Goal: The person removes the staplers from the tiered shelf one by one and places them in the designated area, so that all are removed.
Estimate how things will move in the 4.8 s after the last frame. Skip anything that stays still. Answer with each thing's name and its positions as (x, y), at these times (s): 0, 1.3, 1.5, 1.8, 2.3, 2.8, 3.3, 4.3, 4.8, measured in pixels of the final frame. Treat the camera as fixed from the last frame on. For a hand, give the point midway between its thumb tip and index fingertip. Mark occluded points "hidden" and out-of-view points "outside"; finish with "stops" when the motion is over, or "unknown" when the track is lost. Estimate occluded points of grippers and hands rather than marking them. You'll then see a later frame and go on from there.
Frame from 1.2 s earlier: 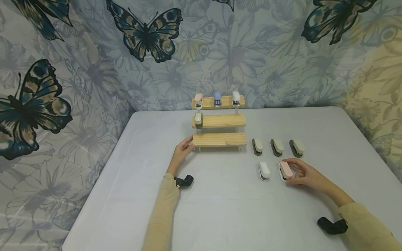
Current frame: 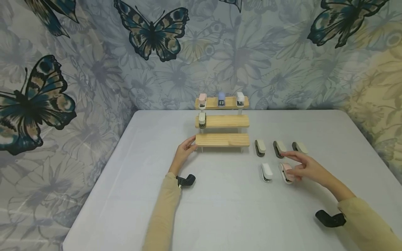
right hand: (291, 162) (253, 118) (243, 118) (234, 119) (225, 119) (220, 118) (215, 119) (207, 119) (208, 119)

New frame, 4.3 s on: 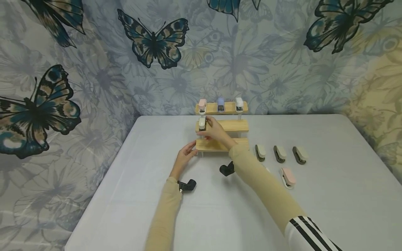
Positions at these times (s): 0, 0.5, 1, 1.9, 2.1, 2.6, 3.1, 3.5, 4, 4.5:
cream and olive stapler: (202, 123) (202, 123) (204, 124) (217, 129) (219, 131) (232, 135) (249, 141) (273, 148) (294, 160) (303, 167)
right hand: (207, 124) (207, 123) (210, 124) (222, 129) (224, 131) (236, 135) (254, 140) (277, 147) (298, 158) (308, 165)

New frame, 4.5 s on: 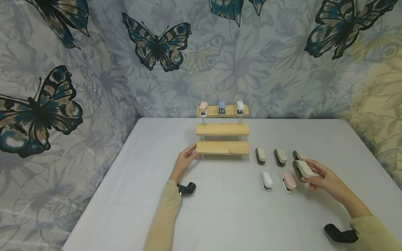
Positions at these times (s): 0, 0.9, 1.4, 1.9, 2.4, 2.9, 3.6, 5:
cream and olive stapler: (303, 171) (310, 180) (312, 180) stops
right hand: (308, 169) (317, 179) (317, 179) (316, 179) (316, 180) (317, 178) (318, 179) (328, 158)

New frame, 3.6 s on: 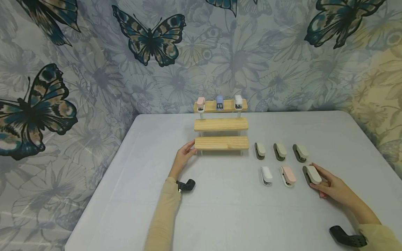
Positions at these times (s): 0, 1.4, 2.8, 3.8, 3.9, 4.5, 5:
right hand: (318, 173) (328, 152) (256, 104) (242, 98) (243, 99) (242, 102) (243, 107)

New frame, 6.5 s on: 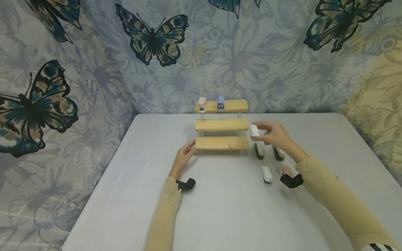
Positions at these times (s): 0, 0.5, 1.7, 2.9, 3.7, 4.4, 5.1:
white stapler: (254, 132) (261, 141) (270, 179) (275, 202) stops
right hand: (257, 131) (264, 140) (274, 180) (281, 201) (281, 204) stops

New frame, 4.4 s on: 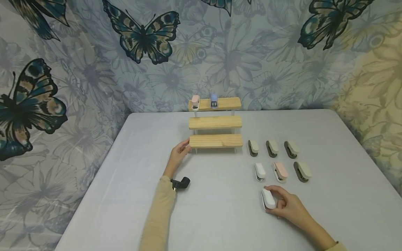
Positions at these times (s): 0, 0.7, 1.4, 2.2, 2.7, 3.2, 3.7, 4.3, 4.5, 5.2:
right hand: (272, 201) (272, 202) (273, 193) (266, 132) (246, 108) (234, 100) (226, 97) (219, 95) (216, 98) (217, 99)

